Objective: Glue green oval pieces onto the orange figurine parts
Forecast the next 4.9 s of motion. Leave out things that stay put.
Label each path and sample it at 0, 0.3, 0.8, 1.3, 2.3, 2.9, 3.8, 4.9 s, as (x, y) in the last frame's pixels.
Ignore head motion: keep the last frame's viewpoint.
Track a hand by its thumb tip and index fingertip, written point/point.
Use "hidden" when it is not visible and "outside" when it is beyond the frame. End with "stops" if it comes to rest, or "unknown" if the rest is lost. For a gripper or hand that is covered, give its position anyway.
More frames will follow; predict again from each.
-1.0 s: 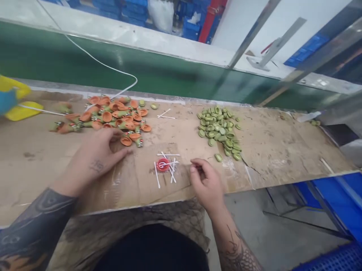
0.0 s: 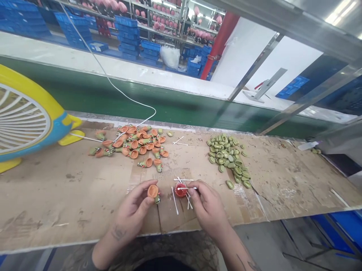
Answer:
orange and green figurine: (153, 193) (157, 193) (158, 197) (159, 199) (159, 195) (160, 196) (157, 195) (156, 198)
white cotton swab: (187, 188) (188, 191) (180, 194) (173, 194) (187, 188) (175, 194) (189, 188) (173, 194)
left hand: (155, 195)/(156, 183) (159, 197)/(159, 187) (157, 198)/(163, 190) (157, 200)/(165, 191) (159, 197)/(160, 191) (161, 200)/(162, 191) (159, 200)/(159, 190) (157, 203)/(163, 193)
right hand: (193, 189)/(186, 191) (191, 191)/(186, 194) (187, 192)/(182, 195) (177, 192)/(172, 195) (191, 187)/(186, 190) (180, 195)/(173, 196) (192, 188)/(187, 191) (177, 195)/(171, 199)

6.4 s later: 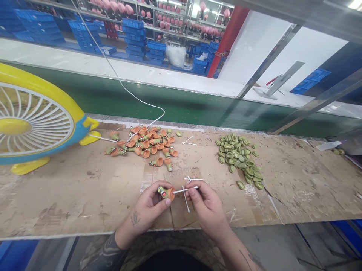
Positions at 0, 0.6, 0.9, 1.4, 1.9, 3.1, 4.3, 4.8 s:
orange and green figurine: (167, 193) (167, 196) (169, 195) (167, 194) (163, 188) (167, 196) (160, 199) (153, 195)
green oval piece: (240, 184) (240, 184) (240, 184) (241, 183) (243, 194) (173, 195) (163, 196) (151, 192)
white cotton swab: (186, 190) (185, 191) (201, 185) (197, 190) stops
left hand: (172, 197)/(172, 189) (173, 198)/(173, 195) (172, 197)/(172, 194) (171, 195)/(171, 190) (168, 191)/(167, 182) (171, 205)/(171, 189) (169, 206)/(166, 192) (156, 192)/(159, 186)
right hand: (190, 187)/(185, 190) (190, 188)/(185, 191) (202, 184)/(198, 186) (244, 183)/(238, 180) (241, 197)/(239, 190) (176, 200)/(171, 188) (171, 199)/(162, 190) (191, 193)/(189, 179)

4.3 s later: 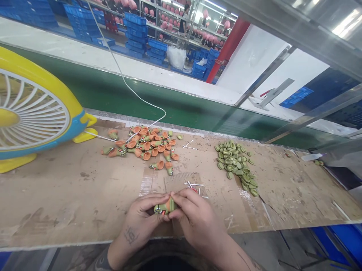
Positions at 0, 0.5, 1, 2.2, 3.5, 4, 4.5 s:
orange and green figurine: (163, 207) (157, 202) (151, 199) (164, 216) (110, 239) hidden hidden
green oval piece: (171, 205) (159, 201) (162, 196) (176, 227) outside hidden hidden
left hand: (172, 214)/(170, 199) (160, 199)/(162, 192) (154, 193)/(155, 192) (165, 212)/(167, 200) (108, 247)/(120, 211) unknown
right hand: (176, 207)/(166, 197) (196, 201)/(195, 186) (220, 191)/(217, 188) (176, 221)/(165, 215) unknown

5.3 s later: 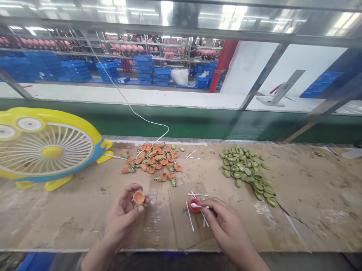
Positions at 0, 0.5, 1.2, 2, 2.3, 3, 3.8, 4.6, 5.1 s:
orange and green figurine: (139, 198) (169, 208) (174, 217) (174, 217) (174, 213) (174, 212) (170, 211) (172, 213) (170, 214)
white cotton swab: (201, 206) (201, 207) (187, 215) (185, 214) (199, 205) (191, 212) (198, 204) (200, 207) (185, 213)
left hand: (145, 204)/(136, 190) (172, 211)/(173, 199) (174, 218)/(175, 213) (174, 219)/(176, 213) (173, 217)/(175, 208) (174, 217)/(175, 208) (170, 214)/(176, 203) (171, 217)/(177, 205) (172, 219)/(178, 208)
right hand: (202, 207)/(195, 208) (205, 208)/(198, 209) (193, 215)/(189, 216) (191, 213)/(186, 216) (202, 204)/(198, 207) (196, 210)/(192, 211) (203, 204)/(197, 206) (203, 206)/(199, 209) (190, 212)/(185, 214)

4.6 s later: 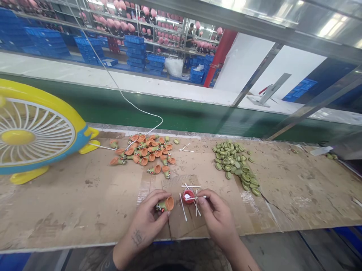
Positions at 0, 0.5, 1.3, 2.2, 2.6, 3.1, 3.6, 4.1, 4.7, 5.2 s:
green oval piece: (228, 175) (228, 175) (228, 175) (228, 175) (228, 175) (228, 175) (223, 178) (210, 185) (170, 201) (170, 205)
white cotton swab: (196, 198) (181, 204) (193, 195) (181, 198) (179, 199) (193, 193) stops
left hand: (165, 209)/(172, 197) (167, 210)/(173, 199) (166, 207)/(167, 197) (168, 208)/(167, 199) (168, 207)/(167, 205) (167, 205)/(166, 202) (166, 205)/(165, 199) (165, 205)/(164, 194) (165, 210)/(165, 197) (167, 215)/(165, 201)
right hand: (199, 197)/(195, 200) (186, 203)/(181, 205) (197, 196)/(191, 196) (186, 196)/(181, 200) (185, 197)/(180, 202) (205, 188)/(199, 187) (226, 181)/(221, 174) (212, 189)/(209, 181) (176, 208)/(168, 198) (176, 209)/(166, 206)

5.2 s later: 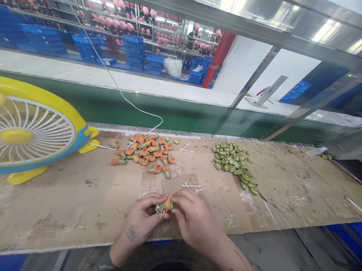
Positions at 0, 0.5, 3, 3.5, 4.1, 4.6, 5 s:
orange and green figurine: (164, 206) (153, 205) hidden hidden hidden hidden hidden
orange and green figurine: (118, 161) (118, 161) (115, 163) (146, 198) (172, 205) (171, 208) (171, 209)
green oval piece: (171, 205) (154, 204) hidden hidden hidden hidden hidden
white cotton swab: (193, 193) (193, 193) (193, 193) (191, 194) (195, 197) (187, 203) (183, 205)
left hand: (169, 215)/(167, 200) (155, 204)/(158, 196) (114, 164)/(109, 160) (146, 193)/(146, 186) (171, 205)/(173, 200) (170, 208)/(173, 204) (171, 209)/(174, 206)
right hand: (177, 209)/(167, 205) (182, 209)/(172, 195) unknown

